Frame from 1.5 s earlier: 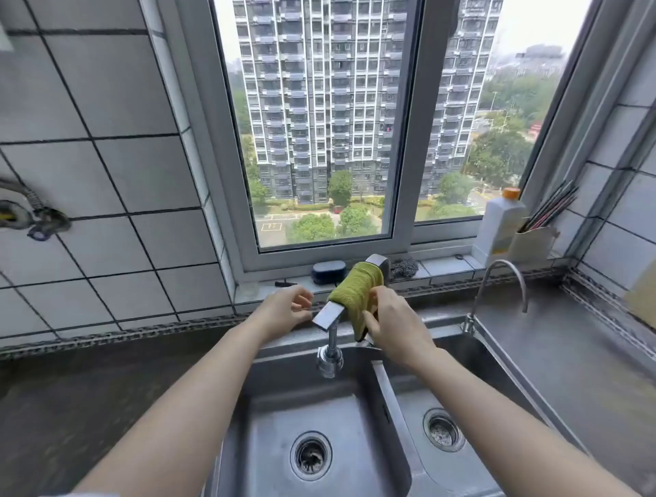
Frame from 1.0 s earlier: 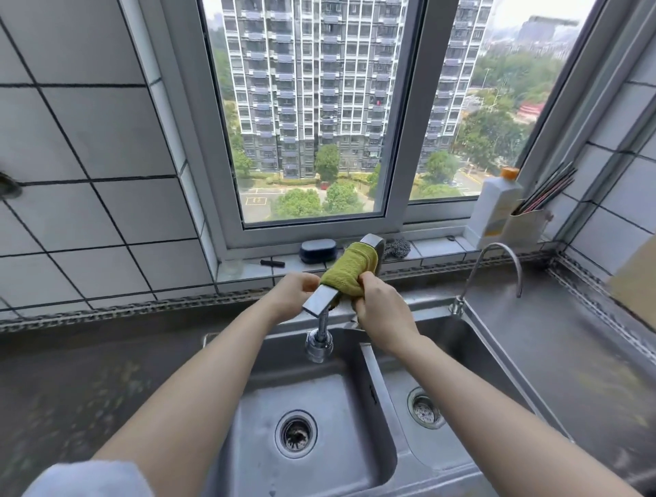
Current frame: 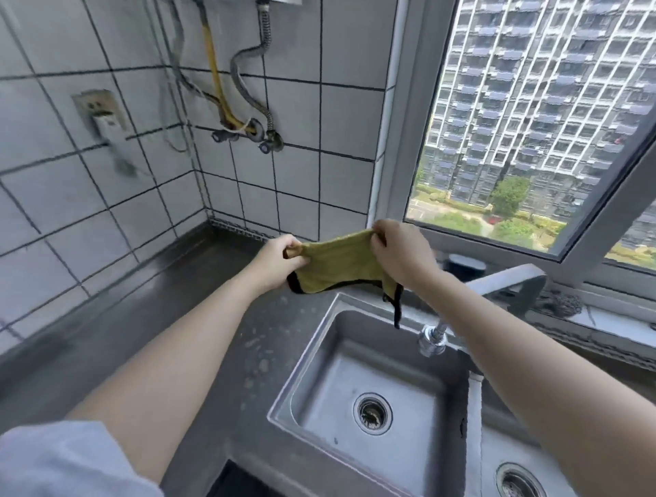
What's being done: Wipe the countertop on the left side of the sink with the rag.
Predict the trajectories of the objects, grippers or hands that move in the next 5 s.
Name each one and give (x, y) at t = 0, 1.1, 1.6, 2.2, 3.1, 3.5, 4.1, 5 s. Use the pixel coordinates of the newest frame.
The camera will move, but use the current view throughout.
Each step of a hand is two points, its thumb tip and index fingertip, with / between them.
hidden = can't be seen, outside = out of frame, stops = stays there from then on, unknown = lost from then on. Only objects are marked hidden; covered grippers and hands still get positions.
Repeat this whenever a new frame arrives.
yellow-green rag with black trim: (338, 262) (118, 304) (138, 342) (151, 351) (174, 287) (184, 276) (225, 257) (248, 265)
left hand: (307, 259)/(303, 257) (77, 322)/(86, 316) (85, 349)/(82, 339) (89, 356)/(84, 347) (107, 334)/(87, 332) stops
right hand: (377, 232)/(374, 236) (163, 291)/(154, 291) (154, 333)/(116, 340) (139, 373)/(123, 361) (157, 292)/(155, 282) (167, 279)/(164, 271) (209, 257)/(215, 248) (232, 265)/(236, 256)

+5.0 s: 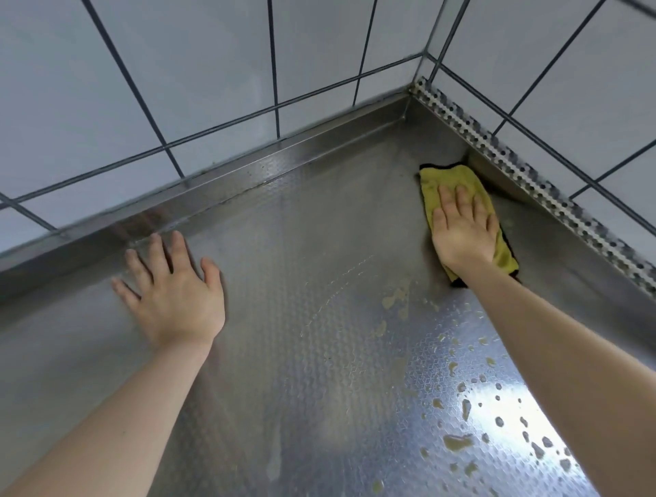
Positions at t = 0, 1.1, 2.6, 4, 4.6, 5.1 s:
yellow-green rag with black trim: (466, 221) (476, 225) (360, 372) (487, 264) (516, 299) (406, 389)
left hand: (202, 264)/(174, 240) (202, 261)/(173, 236) (214, 298)/(206, 268) (277, 295)/(263, 264) (277, 293)/(265, 261) (279, 302)/(269, 269)
right hand: (439, 209)/(445, 188) (450, 212)/(460, 190) (338, 388)/(319, 344) (462, 257)/(454, 228) (485, 282)/(496, 256) (368, 390)/(369, 342)

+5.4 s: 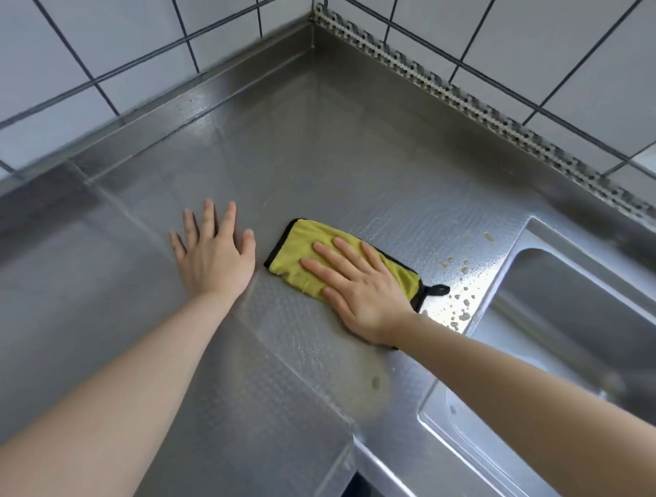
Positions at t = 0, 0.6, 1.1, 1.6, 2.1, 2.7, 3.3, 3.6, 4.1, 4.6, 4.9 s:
yellow-green rag with black trim: (343, 273) (342, 285) (318, 361) (373, 323) (416, 309) (434, 249) (437, 184) (502, 184) (404, 222) (512, 199) (511, 217)
left hand: (246, 233)/(229, 206) (247, 235)/(232, 209) (244, 240)/(232, 212) (241, 257)/(230, 233) (299, 261)/(286, 235) (325, 244)/(314, 217) (334, 233)/(316, 207) stops
right hand: (327, 287)/(308, 258) (313, 304)/(302, 268) (309, 400)/(275, 373) (351, 355)/(328, 317) (406, 335)/(382, 301) (401, 263)/(390, 229) (414, 188)/(400, 166) (478, 179)/(474, 157) (377, 242)/(361, 213) (487, 188)/(489, 170) (487, 214)/(496, 193)

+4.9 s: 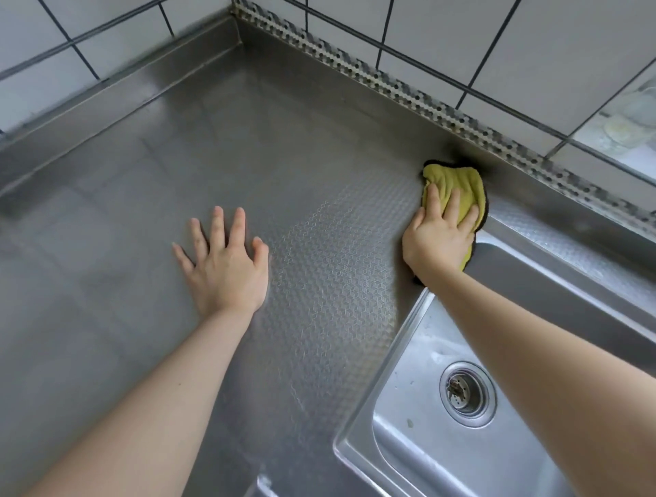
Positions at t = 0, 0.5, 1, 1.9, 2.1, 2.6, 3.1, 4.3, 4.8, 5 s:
yellow-green rag with black trim: (451, 210) (409, 287) (334, 396) (304, 456) outside outside outside outside outside outside
left hand: (253, 241)/(236, 212) (253, 270)/(247, 237) (236, 355)/(239, 313) (232, 353)/(236, 317) (232, 357)/(234, 319) (303, 403)/(288, 351) (334, 421)/(291, 367) (332, 434)/(300, 382) (345, 448)/(303, 394) (356, 456)/(306, 396)
right hand: (424, 209)/(435, 186) (384, 310)/(402, 266) (308, 426)/(295, 373) (274, 421)/(360, 389) (278, 490)/(342, 412) (325, 491)/(388, 458) outside outside outside outside

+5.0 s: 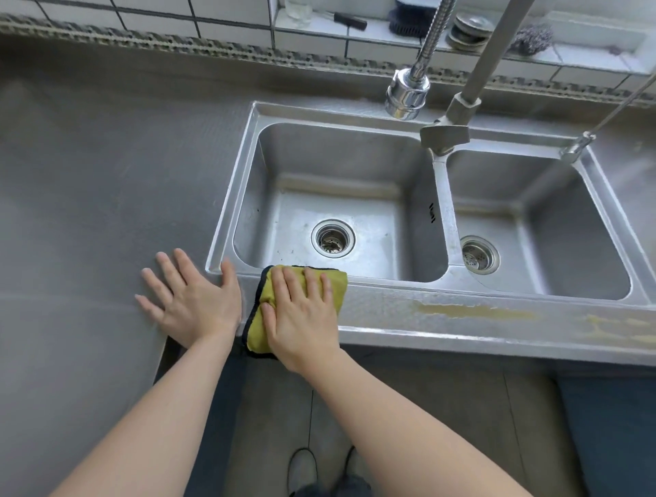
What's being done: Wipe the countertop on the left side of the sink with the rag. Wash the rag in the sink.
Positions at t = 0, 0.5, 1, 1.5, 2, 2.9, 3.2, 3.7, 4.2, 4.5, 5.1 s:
yellow-green rag with black trim: (295, 307) (375, 316) (394, 315) (476, 318) (472, 313) (416, 305) (392, 233) (358, 213) (370, 181) stops
flat metal faucet handle: (444, 136) (444, 136) (444, 136) (444, 136) (444, 136) (444, 136) (444, 136) (444, 136) (447, 129) (443, 124) (447, 105)
left hand: (223, 264)/(175, 254) (225, 270)/(177, 254) (337, 286)/(315, 272) (332, 287)/(314, 275) (330, 286)/(315, 274) (334, 281)/(319, 273) (341, 231)/(332, 207) (367, 180)/(354, 185) (371, 160)/(363, 163) (370, 153)/(363, 158) (362, 157)/(366, 164)
right hand: (266, 302)/(278, 267) (355, 315)/(354, 278) (374, 309)/(385, 281) (480, 311)/(467, 273) (468, 317)/(464, 292) (403, 272)/(409, 269) (373, 208)/(385, 213) (453, 155)/(454, 155) (464, 134)/(462, 147) (462, 135)/(460, 150) (391, 189)/(390, 178)

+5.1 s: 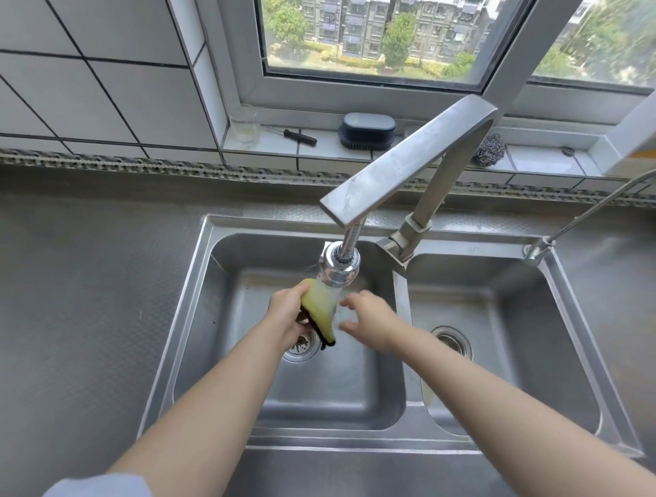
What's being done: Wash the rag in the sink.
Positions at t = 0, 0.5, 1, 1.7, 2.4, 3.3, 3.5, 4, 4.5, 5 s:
yellow-green rag with black trim: (319, 309) (317, 308) (314, 315) (324, 316) (319, 331) (318, 337) (316, 326) (310, 325) (304, 316) (313, 326)
left hand: (312, 285)/(316, 291) (300, 280)/(308, 297) (324, 278)/(333, 287) (318, 307)/(319, 323) (319, 298)/(321, 308) (321, 297)/(316, 312) (317, 292)/(327, 305) (312, 297)/(318, 308) (290, 299)/(292, 306) (314, 308)/(322, 312)
right hand: (340, 324)/(342, 303) (333, 308)/(316, 297) (305, 292)/(318, 298) (327, 289)/(317, 292) (319, 291)/(317, 310) (316, 289)/(317, 305) (344, 304)/(338, 312) (309, 302)/(308, 312) (342, 301)/(332, 297) (312, 327)/(313, 327)

